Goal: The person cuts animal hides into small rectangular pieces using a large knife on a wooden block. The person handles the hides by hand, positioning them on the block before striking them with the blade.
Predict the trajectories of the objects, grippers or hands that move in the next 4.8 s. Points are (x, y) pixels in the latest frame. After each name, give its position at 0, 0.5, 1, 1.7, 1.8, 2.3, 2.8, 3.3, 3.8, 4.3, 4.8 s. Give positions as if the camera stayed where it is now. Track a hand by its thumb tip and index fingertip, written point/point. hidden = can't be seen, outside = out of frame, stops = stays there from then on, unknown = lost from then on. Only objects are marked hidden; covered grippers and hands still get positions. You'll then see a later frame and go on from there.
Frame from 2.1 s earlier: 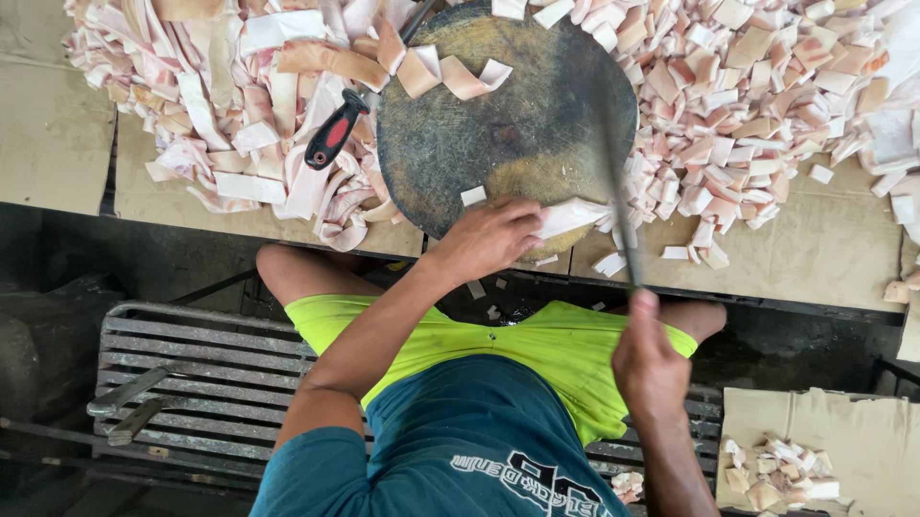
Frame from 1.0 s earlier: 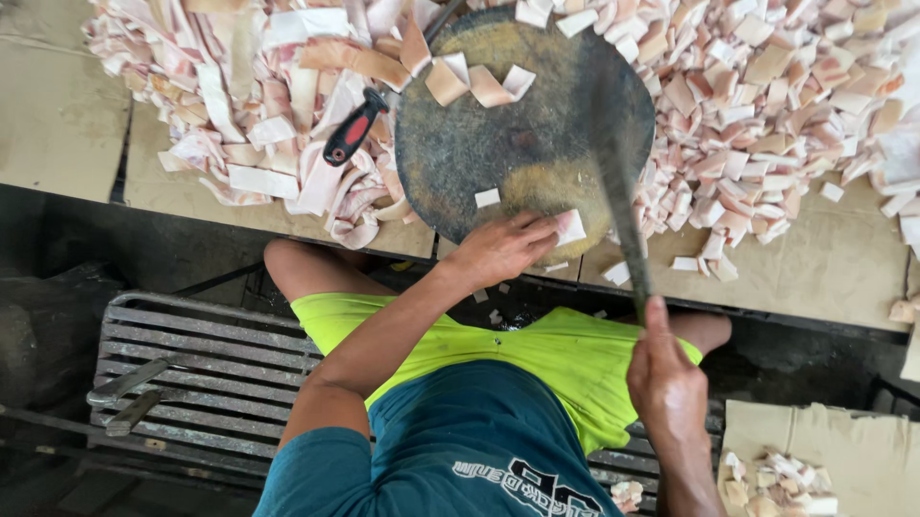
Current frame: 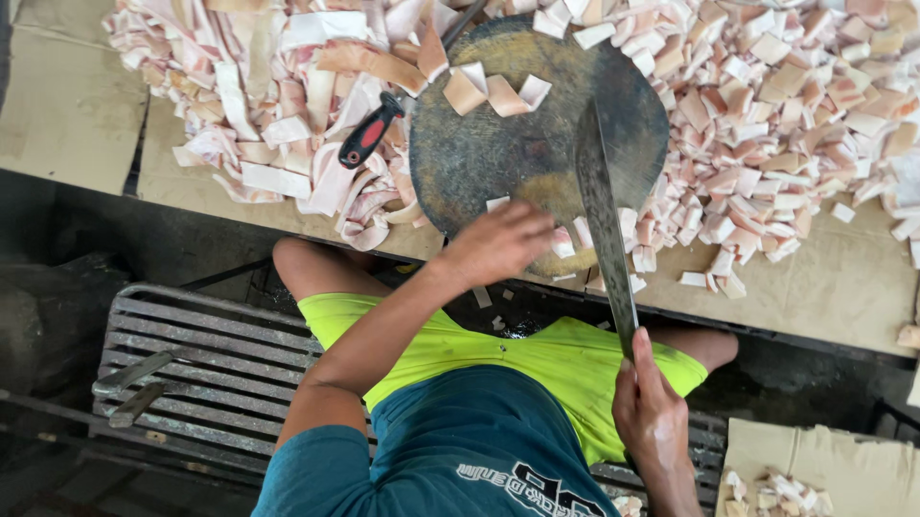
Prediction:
large machete knife: (605, 237) (687, 236) (689, 231) (692, 214) (625, 220) (590, 238) (583, 246) (639, 232) (684, 257) (675, 231) (662, 233)
zigzag tan and white hide strip: (516, 98) (526, 99) (611, 228) (577, 236) (576, 237) (570, 236) (558, 243) hidden hidden hidden hidden
folded tan and white hide strip: (466, 88) (466, 88) (466, 88) (466, 88) (466, 88) (466, 88) (466, 88) (480, 109) (516, 139) (609, 226) (596, 234)
left hand: (530, 247)/(560, 233) (507, 122)/(512, 101) (567, 231)/(609, 212) (548, 266)/(556, 243) (536, 265)/(550, 246) (528, 257)/(548, 244) (529, 252)/(545, 241) (454, 103)/(470, 95) (512, 150)/(507, 141) (559, 238)/(574, 231) (546, 245)/(565, 238)
right hand: (628, 365)/(643, 328) (686, 348)/(706, 309) (664, 346)/(695, 314) (680, 352)/(706, 326) (640, 346)/(649, 314) (627, 356)/(629, 315) (624, 357)/(628, 318) (670, 357)/(680, 321) (669, 354)/(694, 320) (667, 358)/(694, 328) (667, 358)/(688, 324)

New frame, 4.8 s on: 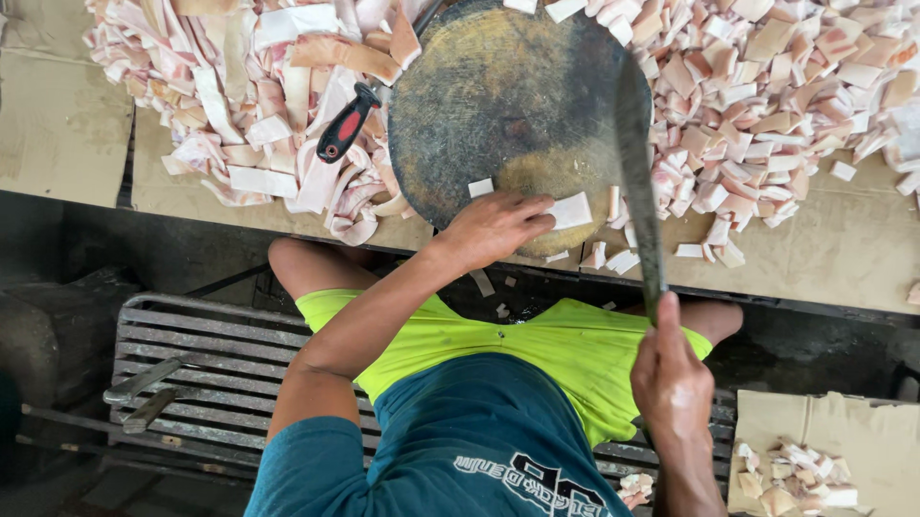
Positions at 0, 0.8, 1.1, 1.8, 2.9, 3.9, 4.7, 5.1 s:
large machete knife: (641, 208) (563, 223) (643, 195) (547, 244) (702, 199) (598, 212) (636, 196) (769, 210)
folded tan and white hide strip: (563, 213) (551, 217) (543, 221) hidden hidden hidden hidden hidden
long tan hide strip: (348, 53) (348, 53) (348, 53) (348, 53) (387, 47) (555, 233) (515, 216) (546, 223)
small rectangular hide piece: (480, 187) (480, 187) (480, 187) (487, 173) (560, 133) stops
left hand: (526, 229)/(545, 221) (519, 242)/(525, 233) (513, 238)/(518, 233) (454, 207)/(447, 170) (378, 62)/(376, 39) (558, 218)/(563, 222) (506, 252)/(512, 193) (525, 240)/(538, 212)
right hand: (654, 335)/(672, 299) (599, 340)/(599, 296) (639, 344)/(669, 318) (602, 353)/(604, 312) (669, 273)/(678, 251) (618, 308)/(629, 265) (638, 313)/(669, 275) (681, 369)/(732, 364)

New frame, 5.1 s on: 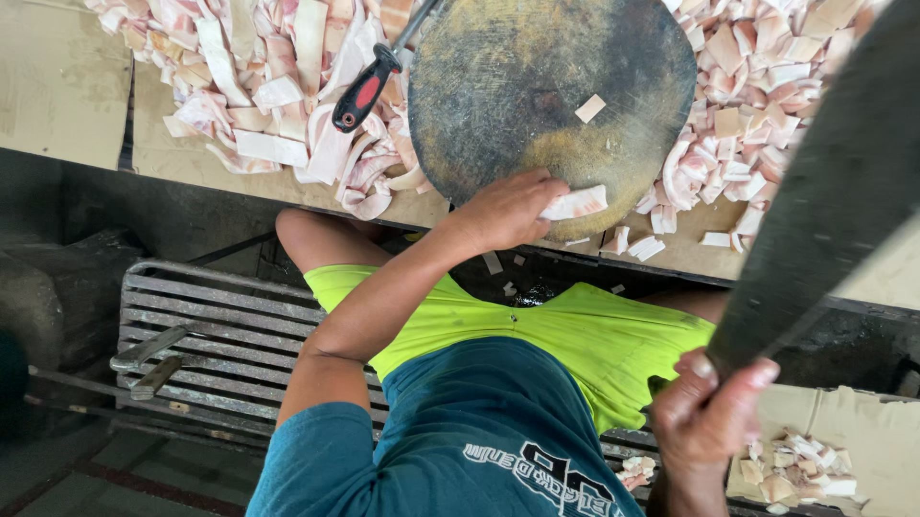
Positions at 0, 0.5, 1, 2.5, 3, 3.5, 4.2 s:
large machete knife: (819, 201) (757, 181) (714, 168) (672, 173) (614, 203) (796, 203) (667, 276)
long tan hide strip: (569, 205) (592, 199) (563, 202) (558, 198) (555, 202) hidden hidden
pink fatty hide strip: hidden hidden hidden hidden (676, 162) (683, 140) (693, 113)
left hand: (544, 222)/(559, 193) (576, 219)/(579, 190) (537, 235)/(542, 197) (525, 219)/(534, 205) (522, 218)/(534, 204) (624, 170)/(689, 158) (659, 114)/(668, 93)
right hand: (706, 364)/(766, 363) (690, 340)/(734, 322) (664, 327)/(695, 301) (643, 340)/(668, 309) (625, 334)/(633, 298) (727, 336)/(781, 298) (664, 392)/(688, 360)

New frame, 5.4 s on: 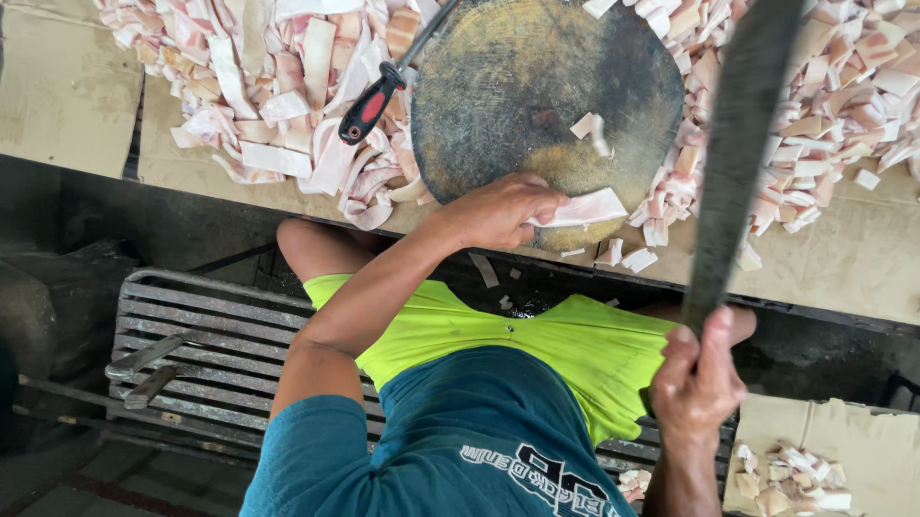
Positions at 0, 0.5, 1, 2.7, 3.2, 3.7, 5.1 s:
large machete knife: (729, 180) (702, 200) (679, 191) (622, 230) (675, 198) (677, 177) (677, 181)
pink fatty hide strip: (578, 210) (565, 216) (558, 216) hidden hidden hidden hidden
wide tan hide strip: hidden hidden hidden hidden hidden outside (469, 117)
left hand: (529, 227)/(562, 209) (539, 243)/(546, 225) (532, 247)/(554, 223) (320, 70)/outside (256, 19)/outside outside unknown
right hand: (692, 331)/(727, 310) (687, 345)/(716, 313) (664, 338)/(688, 308) (651, 329)/(660, 294) (674, 286)/(691, 266) (666, 271)/(689, 247) (659, 278)/(686, 245)

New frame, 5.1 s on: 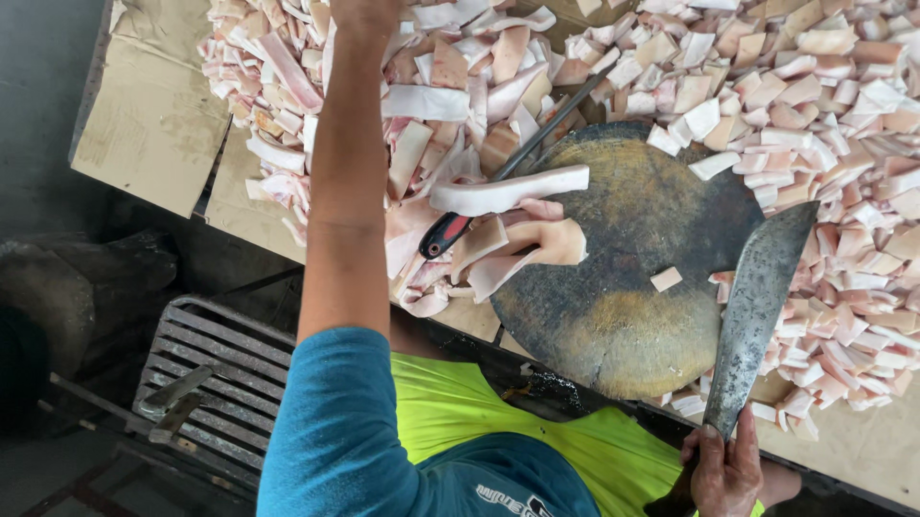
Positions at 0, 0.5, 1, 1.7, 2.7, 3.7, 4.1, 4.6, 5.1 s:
large machete knife: (747, 330) (751, 321) (751, 322) (747, 332) (735, 323) (683, 364) (777, 399) (902, 434) (851, 405)
curled pinkish white hide strip: hidden (490, 191) (494, 222) stops
short tan hide piece: hidden hidden hidden outside (568, 123) stops
white and pink hide strip: hidden hidden hidden hidden hidden (507, 105) (702, 386) (704, 370) (705, 375)
right hand: (711, 431)/(746, 402) (710, 423)/(746, 392) (707, 422)/(742, 396) (723, 435)/(754, 403) (705, 426)/(734, 395) (697, 474)/(722, 444) (744, 487)/(782, 459) outside outside

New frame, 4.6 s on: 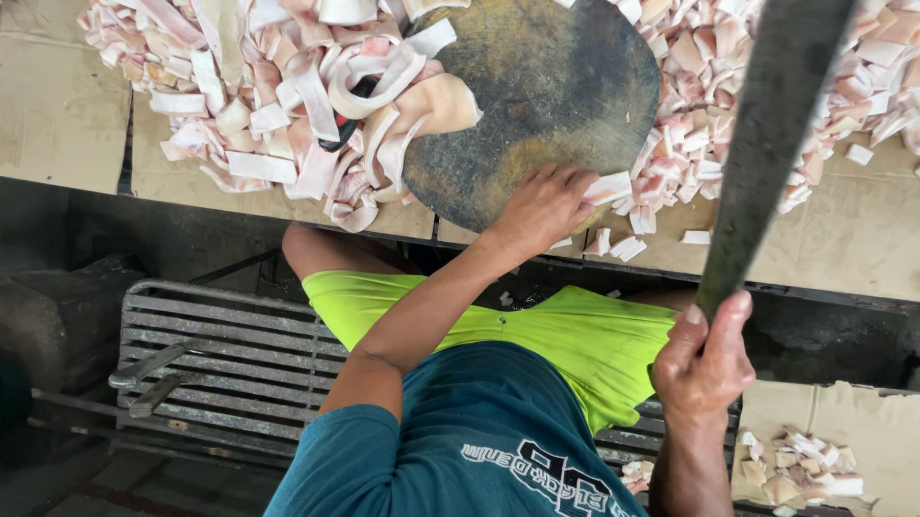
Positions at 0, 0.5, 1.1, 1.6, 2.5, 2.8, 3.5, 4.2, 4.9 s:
large machete knife: (759, 165) (723, 164) (602, 190) (598, 191) (577, 208) (584, 215) (686, 205) (591, 204) (588, 209)
wide tan hide strip: (434, 105) (434, 105) (434, 105) (434, 105) (434, 105) (434, 105) (496, 148) (550, 182) (542, 178)
white and pink hide strip: (605, 188) (604, 189) (574, 204) (571, 208) (562, 214) (559, 213) hidden hidden hidden
left hand: (590, 209)/(591, 178) (599, 213)/(596, 182) (540, 233)/(550, 209) (536, 233)/(555, 212) (543, 232)/(554, 219) (495, 179)/(493, 148) (478, 150)/(490, 143) (538, 168)/(530, 149) (523, 155)/(523, 142)
right hand: (693, 311)/(739, 294) (680, 313)/(715, 284) (638, 310)/(650, 274) (632, 311)/(638, 270) (621, 325)/(621, 286) (630, 345)/(636, 302) (684, 312)/(709, 276) (623, 331)/(631, 292) (615, 332)/(619, 289)

